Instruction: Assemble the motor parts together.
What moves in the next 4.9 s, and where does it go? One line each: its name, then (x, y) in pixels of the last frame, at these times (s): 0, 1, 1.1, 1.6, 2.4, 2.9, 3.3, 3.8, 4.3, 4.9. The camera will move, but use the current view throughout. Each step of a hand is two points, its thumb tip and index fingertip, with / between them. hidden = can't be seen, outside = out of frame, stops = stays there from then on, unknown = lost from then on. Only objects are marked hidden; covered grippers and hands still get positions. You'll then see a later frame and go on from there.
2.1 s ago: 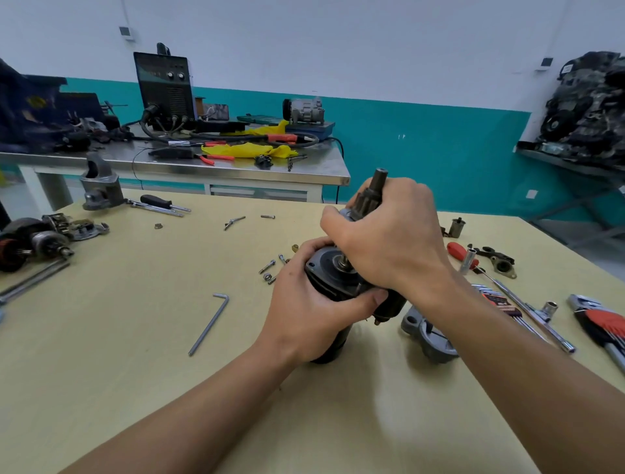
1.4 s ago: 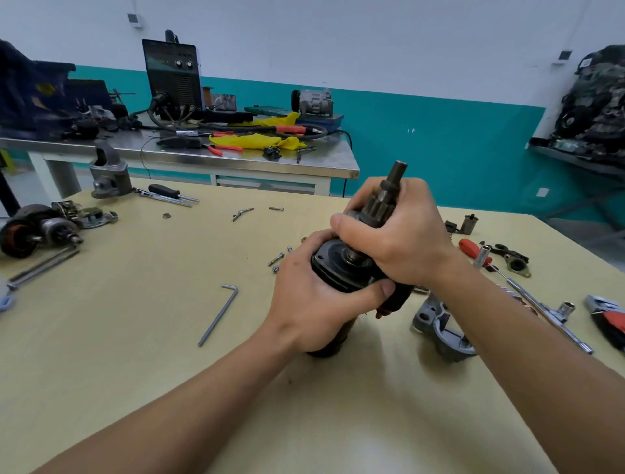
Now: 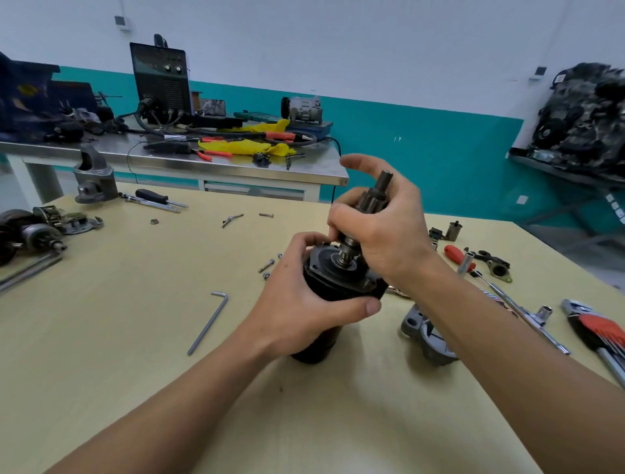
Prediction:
black cylindrical motor housing: (325, 315) (319, 315) (318, 316) (316, 315) (323, 321) (317, 325) (320, 325) (338, 327) (338, 320) (330, 325)
pinion drive assembly with solenoid: (349, 254) (339, 249) (337, 253) (332, 250) (352, 257) (340, 256) (344, 255) (357, 262) (355, 268) (348, 273)
left hand: (375, 304)/(337, 242) (371, 286)/(320, 242) (366, 289)/(320, 245) (365, 291)/(321, 243) (366, 306)/(327, 239) (350, 317)/(343, 266) (352, 318)/(354, 283) (368, 323)/(366, 280) (367, 322)/(362, 273) (359, 321)/(355, 269)
right hand: (333, 213)/(339, 163) (319, 181)/(332, 175) (323, 168)/(312, 185) (393, 123)/(337, 160) (364, 165)/(353, 169) (349, 238)/(345, 261) (371, 224)/(352, 249) (389, 231)/(369, 257) (398, 222)/(388, 229) (373, 257)/(364, 259)

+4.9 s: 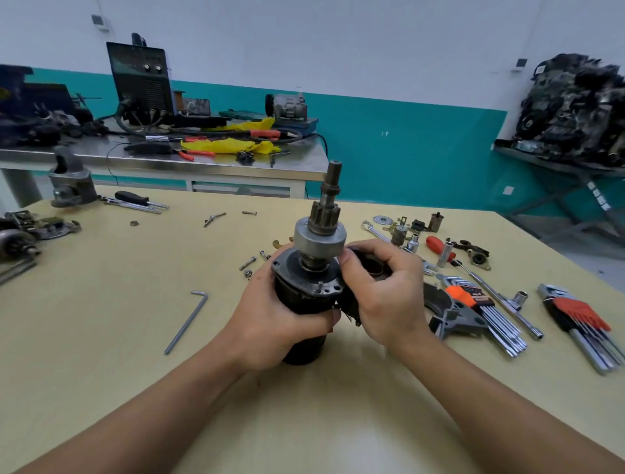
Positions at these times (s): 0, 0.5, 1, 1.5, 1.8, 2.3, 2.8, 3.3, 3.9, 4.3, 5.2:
black cylindrical motor housing: (305, 318) (304, 313) (309, 310) (308, 308) (309, 307) (302, 305) (292, 308) (298, 307) (291, 307) (286, 309) (284, 310)
pinion drive assembly with solenoid: (320, 266) (318, 255) (321, 244) (323, 242) (322, 241) (318, 240) (310, 248) (347, 225) (341, 242) (357, 235) (354, 236)
left hand: (333, 313)/(328, 262) (333, 308)/(328, 261) (338, 303)/(328, 255) (340, 302)/(332, 251) (340, 299)/(334, 254) (335, 299)/(327, 253) (325, 300)/(323, 263) (328, 311)/(322, 258) (323, 278)/(308, 247) (308, 269)/(308, 266) (305, 273)/(289, 264)
right hand: (342, 248)/(335, 251) (340, 236)/(340, 238) (345, 222)/(341, 219) (342, 221)/(341, 217) (347, 221)/(346, 217) (342, 222)/(338, 216) (328, 239)/(321, 239) (364, 211)/(355, 214) (352, 234)/(341, 246) (368, 231)/(356, 244) (366, 230)/(357, 245)

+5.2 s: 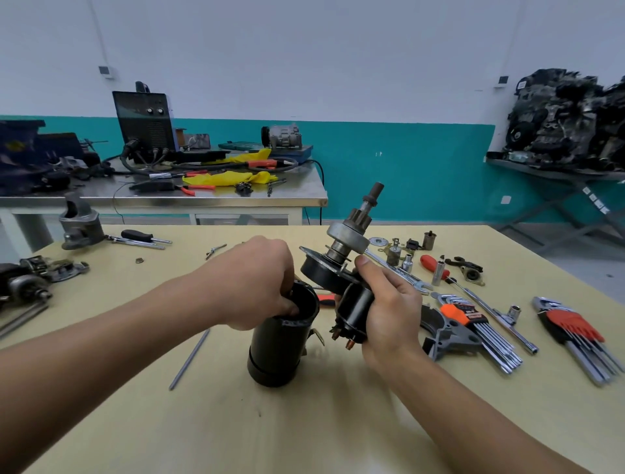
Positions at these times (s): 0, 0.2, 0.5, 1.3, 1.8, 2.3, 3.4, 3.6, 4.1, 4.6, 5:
black cylindrical motor housing: (280, 340) (279, 341) (279, 341) (280, 342) (283, 333) (247, 320) (261, 338) (259, 336) (237, 325) (261, 353) (284, 348)
pinion drive assembly with solenoid: (343, 265) (342, 266) (344, 265) (353, 267) (334, 271) (295, 324) (318, 344) (318, 344) (293, 326) (327, 276) (309, 281)
left hand: (299, 303)/(282, 297) (296, 303)/(278, 300) (300, 301)/(289, 301) (303, 304)/(289, 308) (320, 374)/(297, 302) (274, 347)/(259, 294) (275, 355)/(271, 314) (273, 355)/(270, 310) (272, 342)/(248, 293) (287, 381)/(286, 309) (303, 376)/(297, 329)
right hand: (353, 259)/(346, 274) (354, 259)/(347, 273) (353, 258)/(344, 271) (360, 261)/(340, 266) (349, 255)/(337, 273) (291, 298)/(295, 316) (256, 314)/(288, 328) (252, 314)/(290, 326) (294, 367)/(294, 315) (336, 309)/(331, 265) (325, 319)/(317, 274)

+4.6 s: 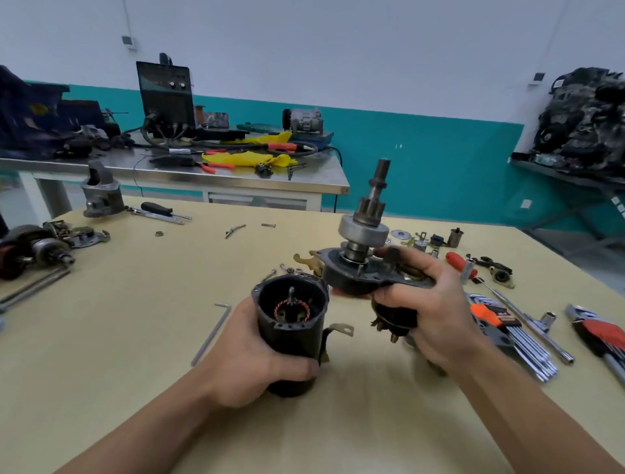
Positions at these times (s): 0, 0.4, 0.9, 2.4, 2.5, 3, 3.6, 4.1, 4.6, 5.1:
black cylindrical motor housing: (291, 337) (312, 335) (302, 334) (292, 328) (296, 327) (328, 324) (336, 328) (338, 322) (336, 330) (336, 332)
pinion drive assembly with solenoid: (363, 263) (346, 267) (326, 281) (297, 266) (306, 266) (357, 278) (359, 276) (372, 285) stops
left hand: (317, 369)/(319, 294) (331, 365)/(327, 315) (323, 355)/(336, 298) (321, 304)/(286, 245) (327, 304)/(300, 252) (365, 329)/(341, 264) (376, 343)/(347, 257) (381, 336)/(332, 240) (352, 346)/(330, 304) (358, 358)/(341, 304)
right hand: (373, 298)/(369, 252) (364, 308)/(356, 260) (332, 308)/(325, 271) (307, 271)/(297, 263) (319, 272)/(304, 256) (336, 236)/(368, 196) (353, 211)/(369, 236) (428, 174)/(422, 226) (401, 184)/(423, 229) (398, 176)/(422, 226)

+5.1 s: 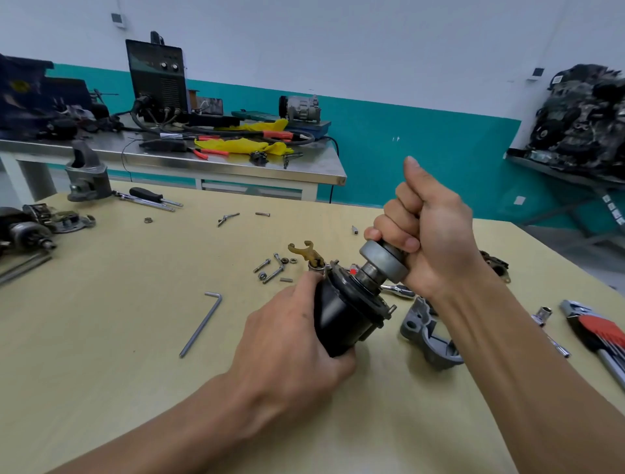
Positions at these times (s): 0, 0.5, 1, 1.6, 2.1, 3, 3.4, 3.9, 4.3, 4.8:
black cylindrical motor housing: (332, 324) (318, 315) (297, 318) (249, 274) (214, 272) (286, 328) (286, 336) stops
pinion drive assembly with solenoid: (370, 279) (354, 274) (319, 254) (255, 208) (215, 209) (305, 260) (308, 258) (300, 257) (309, 261) (300, 263)
tan shift fork with metal plunger: (311, 256) (311, 256) (311, 256) (311, 256) (307, 255) (345, 228) (342, 214) (324, 225) (341, 229) (331, 225)
left hand: (353, 351)/(338, 296) (353, 338)/(327, 251) (332, 313)/(305, 247) (274, 257)/(238, 210) (236, 250)/(202, 214) (319, 313)/(302, 248) (318, 322)/(302, 235) (318, 319)/(294, 233) (323, 323)/(302, 234) (323, 323)/(290, 231)
right hand: (401, 162)/(425, 215) (374, 161)/(392, 205) (360, 213)/(318, 249) (372, 205)/(361, 223) (303, 270)/(309, 254) (330, 239)/(323, 221) (333, 212)/(327, 218) (336, 204)/(315, 204) (380, 223)/(333, 240) (366, 240)/(324, 254)

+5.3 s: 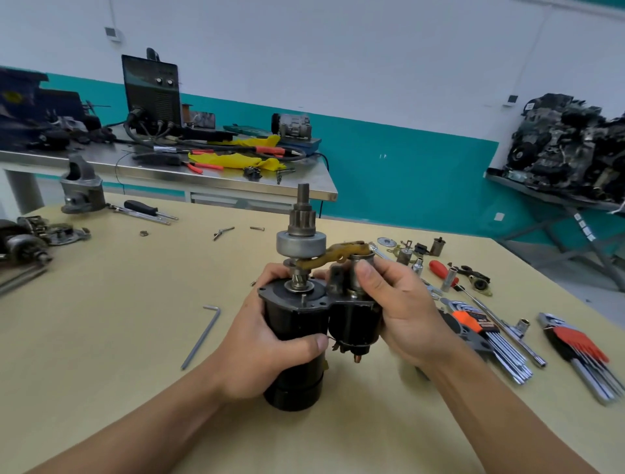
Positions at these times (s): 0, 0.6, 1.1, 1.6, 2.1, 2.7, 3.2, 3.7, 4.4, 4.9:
black cylindrical motor housing: (295, 350) (299, 350) (288, 350) (291, 355) (299, 343) (301, 334) (302, 336) (301, 345) (299, 348) (298, 351)
pinion drive assembly with solenoid: (309, 281) (301, 278) (297, 276) (303, 279) (311, 282) (314, 272) (319, 274) (318, 285) (320, 291) (308, 294)
tan shift fork with metal plunger: (342, 252) (328, 251) (327, 246) (336, 252) (354, 256) (348, 261) (349, 263) (344, 269) (332, 276) (348, 279)
left hand: (326, 337)/(307, 277) (323, 330)/(307, 280) (309, 328)/(319, 291) (316, 333)/(315, 291) (331, 330)/(308, 275) (326, 314)/(314, 259) (228, 279)/(243, 271) (242, 268)/(267, 262) (280, 284)/(287, 276) (325, 242)/(330, 246)
right hand: (354, 259)/(332, 261) (359, 244)/(318, 253) (348, 272)/(309, 253) (352, 283)/(322, 256) (355, 236)/(322, 264) (350, 253)/(342, 272) (355, 254)/(350, 273) (356, 253)/(345, 278) (353, 262)/(341, 280) (350, 256)/(332, 268)

